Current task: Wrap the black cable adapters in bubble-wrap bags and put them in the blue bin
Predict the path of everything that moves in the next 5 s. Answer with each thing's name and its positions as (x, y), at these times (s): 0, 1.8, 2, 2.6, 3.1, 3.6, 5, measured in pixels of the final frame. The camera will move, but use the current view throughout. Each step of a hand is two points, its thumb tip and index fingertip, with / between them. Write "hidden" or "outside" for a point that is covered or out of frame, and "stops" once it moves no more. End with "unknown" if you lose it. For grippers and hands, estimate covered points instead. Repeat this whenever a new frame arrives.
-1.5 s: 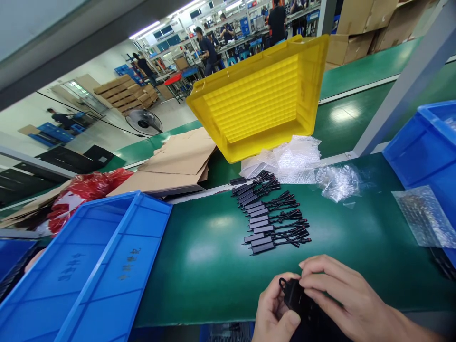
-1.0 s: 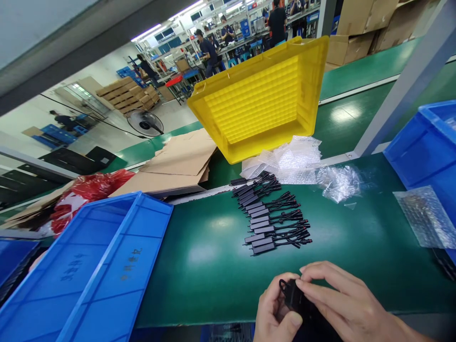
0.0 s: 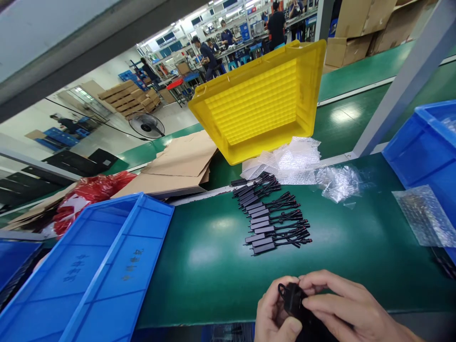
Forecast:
black cable adapter: (298, 304) hidden hidden (342, 183) (328, 195) (268, 261) (305, 295)
bubble-wrap bag: hidden hidden hidden (294, 163) (225, 229) (205, 276) (304, 299)
right hand: (317, 304)/(306, 310) (347, 182)/(342, 182) (339, 203)/(331, 206) (352, 202)/(338, 209) (344, 213)/(326, 220) (292, 281)/(286, 295) (317, 298)/(295, 286)

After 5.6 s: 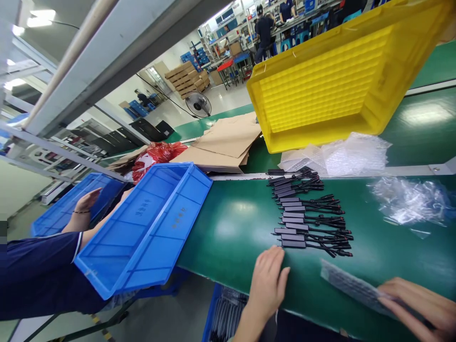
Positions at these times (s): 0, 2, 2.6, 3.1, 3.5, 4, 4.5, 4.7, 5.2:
black cable adapter: (294, 244) (297, 260) (321, 292) (328, 290) (332, 291) (311, 278) (357, 237) (373, 223) (411, 217)
left hand: (287, 270)/(289, 253) (297, 269)/(289, 254) (310, 302)/(310, 270) (326, 303)/(324, 268) (335, 310)/(331, 272) (306, 278)/(306, 257) unknown

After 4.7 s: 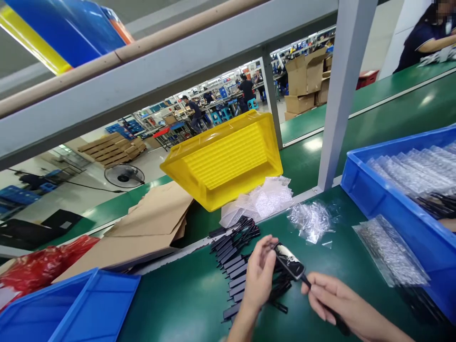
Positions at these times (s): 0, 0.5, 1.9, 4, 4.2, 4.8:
black cable adapter: (289, 262) (311, 240) outside hidden hidden hidden
bubble-wrap bag: hidden (260, 205) outside hidden hidden hidden
left hand: (273, 250)/(273, 238) (272, 216)/(268, 212) outside unknown
right hand: (307, 284)/(302, 300) (324, 262)/(316, 273) outside unknown

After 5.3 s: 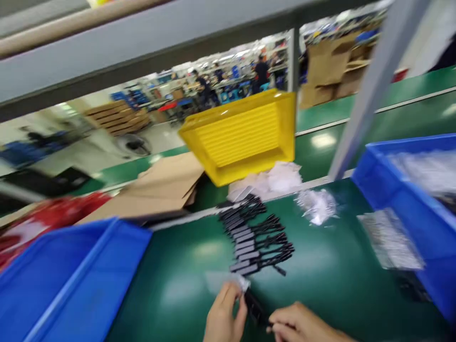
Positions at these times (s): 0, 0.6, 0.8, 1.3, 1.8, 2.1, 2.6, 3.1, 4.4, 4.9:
black cable adapter: (254, 308) (254, 307) (254, 303) (249, 308) (267, 278) (271, 301) (268, 312) (264, 315) (277, 261) (257, 279)
bubble-wrap bag: (227, 283) (205, 287) (215, 291) (221, 291) (224, 313) (226, 314) (220, 320) (224, 293) (215, 315) (238, 311)
left hand: (241, 300)/(245, 308) (235, 301)/(240, 306) (231, 304)/(237, 308) (210, 304)/(214, 297) (253, 306)/(253, 303) (246, 312)/(251, 317) (244, 316)/(249, 319) (245, 319)/(250, 317) (232, 323)/(236, 328) (250, 334)/(254, 338)
right hand: (264, 332)/outside (270, 316)/outside (271, 316)/outside (267, 323)/outside (284, 301)/(293, 324) (290, 318)/outside (289, 322)/outside (277, 324)/outside (277, 308)/(283, 311) (263, 318)/(267, 316)

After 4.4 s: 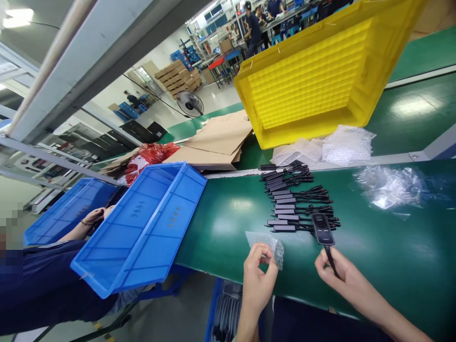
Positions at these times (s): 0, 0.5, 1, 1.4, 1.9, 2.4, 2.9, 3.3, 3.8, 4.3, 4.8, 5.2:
black cable adapter: (323, 229) (296, 236) (308, 262) (301, 277) (303, 269) (310, 272) (383, 259) outside outside hidden hidden hidden
black cable adapter: (284, 228) (284, 228) (284, 228) (284, 228) (284, 228) (284, 228) (284, 228) (284, 228) (288, 240) (290, 258) (313, 274) (314, 274)
bubble-wrap bag: (265, 248) (282, 254) (272, 245) (273, 244) (295, 258) (308, 271) (384, 262) outside outside outside stops
left hand: (271, 259)/(274, 264) (285, 272)/(289, 276) (271, 261)/(275, 270) (278, 263)/(282, 274) (307, 289)/(315, 296) (298, 265)/(298, 260) (294, 247)/(286, 235) (286, 238)/(280, 227) (287, 245)/(286, 237) (282, 261)/(288, 244) (306, 286)/(305, 256) (307, 290)/(307, 258)
right hand: (315, 265)/(319, 270) (299, 267)/(302, 267) (324, 286)/(332, 309) (322, 295)/(329, 310) (314, 280)/(304, 249) (342, 289)/(319, 259) (394, 258)/(389, 262) outside (454, 233)/outside (335, 260)/(322, 258) (327, 266)/(309, 258) (333, 271)/(313, 263)

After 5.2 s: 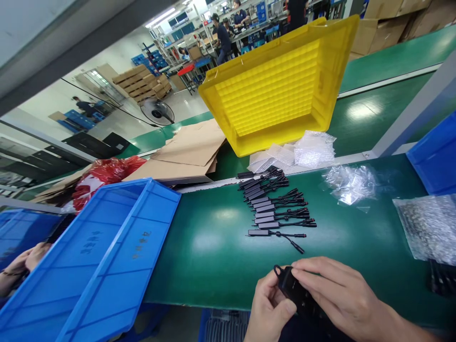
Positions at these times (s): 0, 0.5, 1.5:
left hand: (289, 307)/(287, 269) (282, 300)/(281, 267) unknown
right hand: (311, 283)/(291, 278) (311, 292)/(294, 296) (359, 199)/(351, 194)

